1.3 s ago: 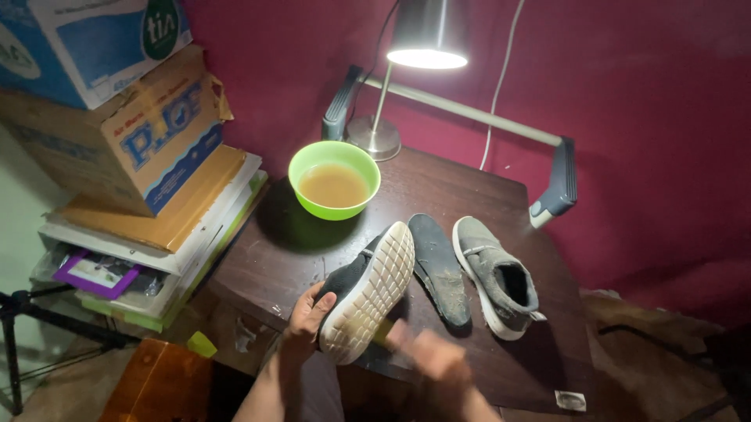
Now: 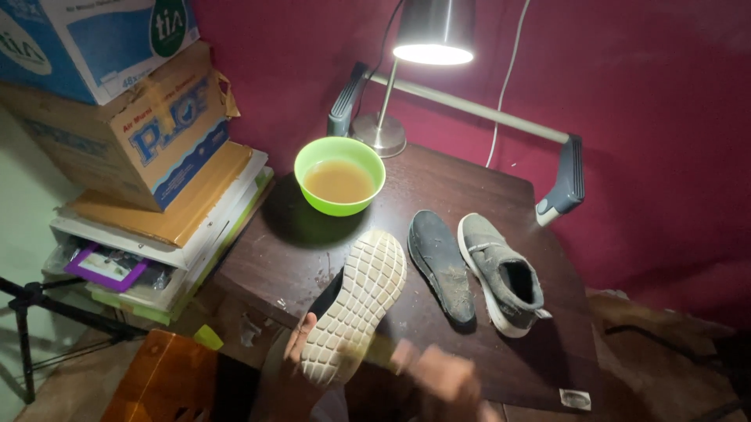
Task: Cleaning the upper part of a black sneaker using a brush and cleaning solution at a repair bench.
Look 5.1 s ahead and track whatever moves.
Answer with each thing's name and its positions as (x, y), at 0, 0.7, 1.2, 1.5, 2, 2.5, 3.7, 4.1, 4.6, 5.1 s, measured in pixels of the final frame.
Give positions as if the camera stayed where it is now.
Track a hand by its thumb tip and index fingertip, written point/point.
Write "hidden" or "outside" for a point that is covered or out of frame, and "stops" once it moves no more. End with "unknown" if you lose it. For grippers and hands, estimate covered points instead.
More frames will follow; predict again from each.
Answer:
black sneaker with white sole: (352, 307) (339, 302) (343, 302) (345, 302) (331, 309) (358, 269) (354, 290) (357, 292) (369, 298) (384, 302)
yellow toothbrush with orange bristles: (375, 352) (385, 294) (339, 365) (361, 338) (446, 270) hidden (397, 311) (363, 360) (417, 305) (402, 359)
left hand: (331, 359)/(312, 336) (293, 333)/(317, 324) (302, 330)/(311, 322) (316, 344)/(331, 321) (314, 357)/(310, 326) (353, 303)/(338, 310) (303, 307)/(314, 319) (308, 302)/(316, 311) (336, 299)/(332, 315) (358, 312)/(358, 317)
right hand: (419, 362)/(406, 342) (418, 341)/(410, 317) (384, 371)/(379, 364) (409, 353)/(400, 331) (463, 323)/(454, 290) (472, 383)/(466, 339) (425, 375)/(407, 327) (412, 373)/(399, 350) (443, 364)/(430, 325) (437, 383)/(430, 359)

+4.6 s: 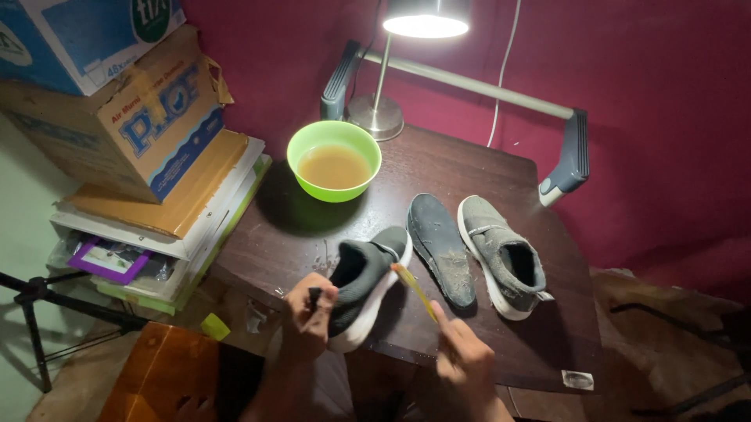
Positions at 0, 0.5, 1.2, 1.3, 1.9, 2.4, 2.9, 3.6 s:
black sneaker with white sole: (365, 285) (379, 288) (345, 290) (346, 291) (354, 293) (356, 300) (357, 302) (369, 294)
yellow toothbrush with orange bristles: (415, 291) (401, 345) (502, 310) (504, 313) (436, 314) (376, 293) (356, 305) (397, 259)
left hand: (330, 287)/(328, 303) (352, 300)/(354, 305) (311, 336)/(308, 348) (321, 342)/(317, 357) (343, 344)/(346, 362) (354, 350)/(357, 363) (360, 349)/(358, 357) (354, 343)/(353, 348)
right hand: (443, 348)/(428, 310) (437, 368)/(428, 344) (497, 350)/(505, 322) (497, 352)/(508, 327) (453, 357)/(451, 327) (426, 336)/(399, 294) (422, 335)/(386, 293) (389, 307)/(411, 260)

